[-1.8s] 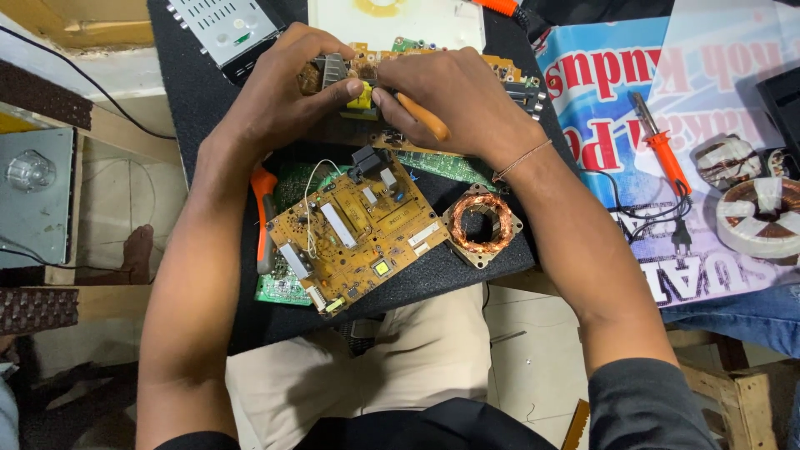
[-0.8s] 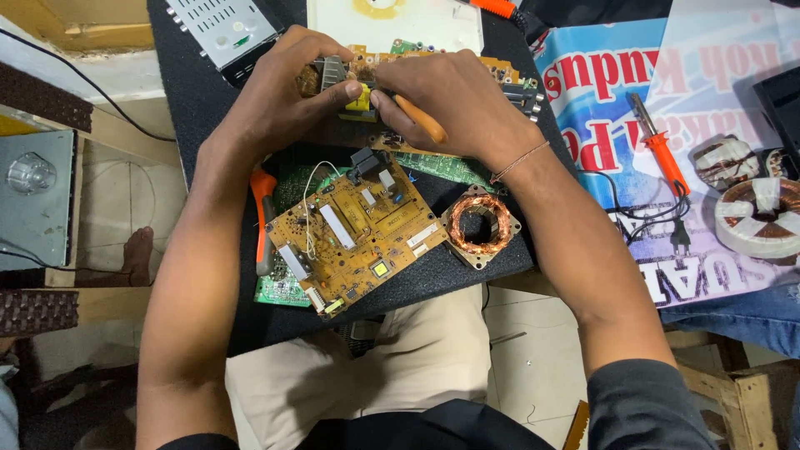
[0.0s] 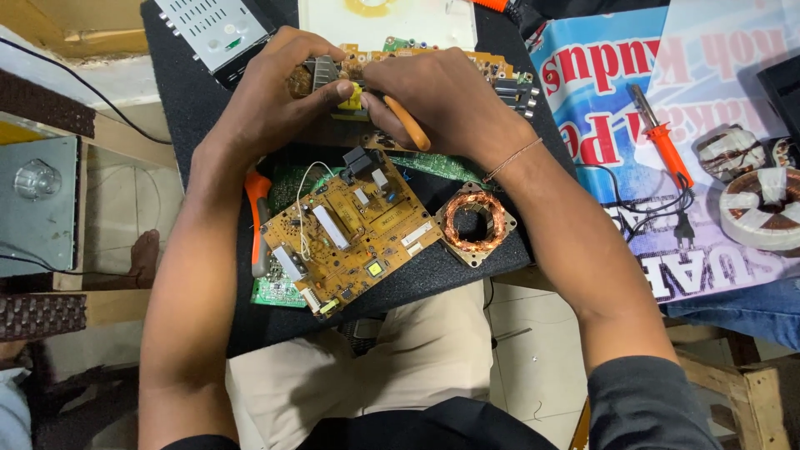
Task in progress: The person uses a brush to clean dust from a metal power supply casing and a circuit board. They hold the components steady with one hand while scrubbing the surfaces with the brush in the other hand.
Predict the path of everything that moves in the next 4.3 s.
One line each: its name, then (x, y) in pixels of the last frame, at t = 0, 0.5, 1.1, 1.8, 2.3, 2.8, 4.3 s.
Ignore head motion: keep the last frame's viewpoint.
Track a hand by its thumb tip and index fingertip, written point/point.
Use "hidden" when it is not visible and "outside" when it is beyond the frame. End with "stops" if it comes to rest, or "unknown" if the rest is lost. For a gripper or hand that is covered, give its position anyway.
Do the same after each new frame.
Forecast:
brush with orange handle: (404, 117) (401, 120) (402, 117) (404, 117) (404, 117) (413, 106) (418, 106)

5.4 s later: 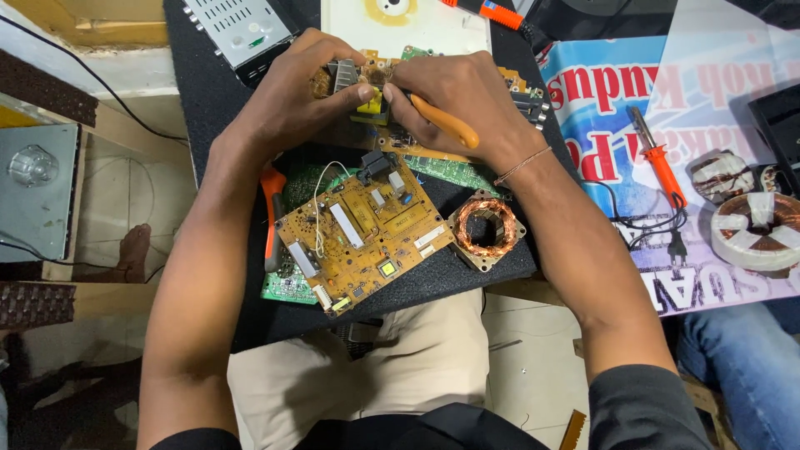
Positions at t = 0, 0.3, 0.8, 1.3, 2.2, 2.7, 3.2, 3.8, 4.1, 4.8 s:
brush with orange handle: (439, 117) (439, 118) (438, 117) (434, 118) (429, 122) (428, 124) (428, 125) (423, 129) stops
right hand: (389, 84)/(411, 99) (389, 83)/(412, 100) (392, 84)/(410, 98) (390, 88)/(408, 98) (390, 93)/(396, 96) (390, 94)/(391, 95) (389, 95)/(388, 93) (388, 97)/(396, 96) (386, 100)/(400, 100) (383, 104)/(398, 98)

